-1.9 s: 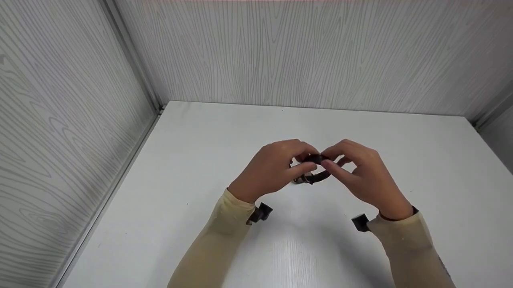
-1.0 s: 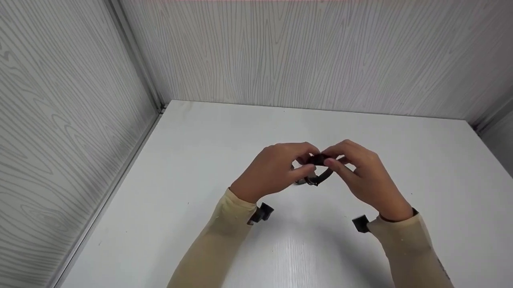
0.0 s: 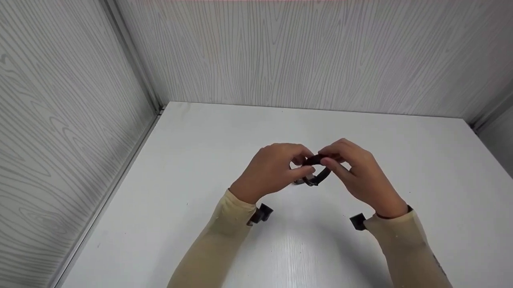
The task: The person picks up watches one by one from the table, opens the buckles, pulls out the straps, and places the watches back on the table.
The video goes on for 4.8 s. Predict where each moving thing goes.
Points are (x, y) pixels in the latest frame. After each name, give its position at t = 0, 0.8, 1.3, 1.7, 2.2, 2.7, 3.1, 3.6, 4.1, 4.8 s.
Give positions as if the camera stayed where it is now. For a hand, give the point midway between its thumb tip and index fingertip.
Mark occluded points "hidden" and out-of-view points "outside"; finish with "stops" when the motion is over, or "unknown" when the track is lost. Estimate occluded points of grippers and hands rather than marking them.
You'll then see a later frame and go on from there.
right hand: (317, 157) (314, 158) (314, 160) (314, 159) (313, 158) (316, 155) (326, 153) (325, 160) (327, 156) (324, 156)

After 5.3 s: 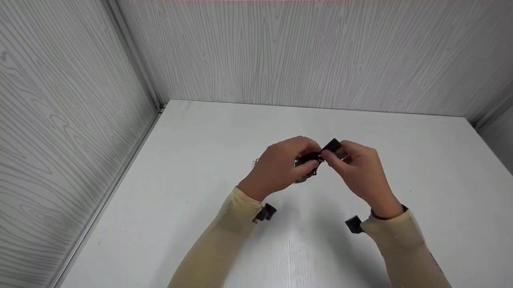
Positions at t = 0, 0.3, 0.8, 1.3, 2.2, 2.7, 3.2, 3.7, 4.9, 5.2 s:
black wristwatch with dark strap: (314, 162) (315, 160) (315, 163) (313, 165) (313, 163) (313, 166) (311, 164) (309, 163) (304, 163) (304, 165)
left hand: (314, 154) (315, 154) (313, 156) (310, 160) (310, 157) (310, 161) (310, 160) (308, 160) stops
right hand: (322, 154) (322, 153) (321, 154) (317, 157) (320, 154) (319, 158) (317, 158) (314, 157) (309, 159) (308, 158)

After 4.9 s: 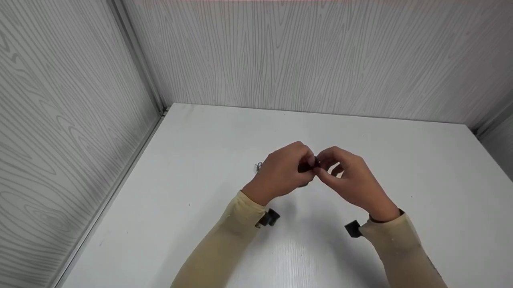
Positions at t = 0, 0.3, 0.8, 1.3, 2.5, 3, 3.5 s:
black wristwatch with dark strap: (307, 167) (307, 168) (306, 168) (307, 183) (308, 185) (314, 178) (314, 174)
left hand: (308, 165) (309, 167) (308, 166) (313, 169) (313, 170) (322, 162) (316, 158)
right hand: (312, 163) (311, 162) (310, 162) (313, 162) (314, 163) (321, 155) (318, 152)

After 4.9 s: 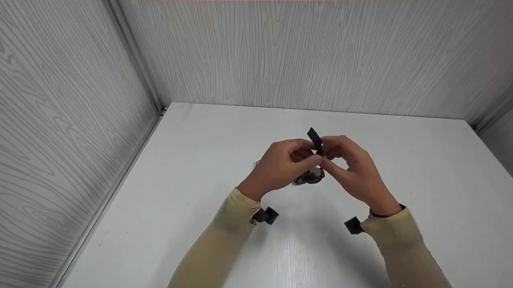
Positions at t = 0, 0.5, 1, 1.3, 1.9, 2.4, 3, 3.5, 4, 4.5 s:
left hand: (317, 151) (316, 156) (314, 151) (315, 151) (312, 147) (314, 150) (314, 147) (316, 152) (306, 139) (308, 141)

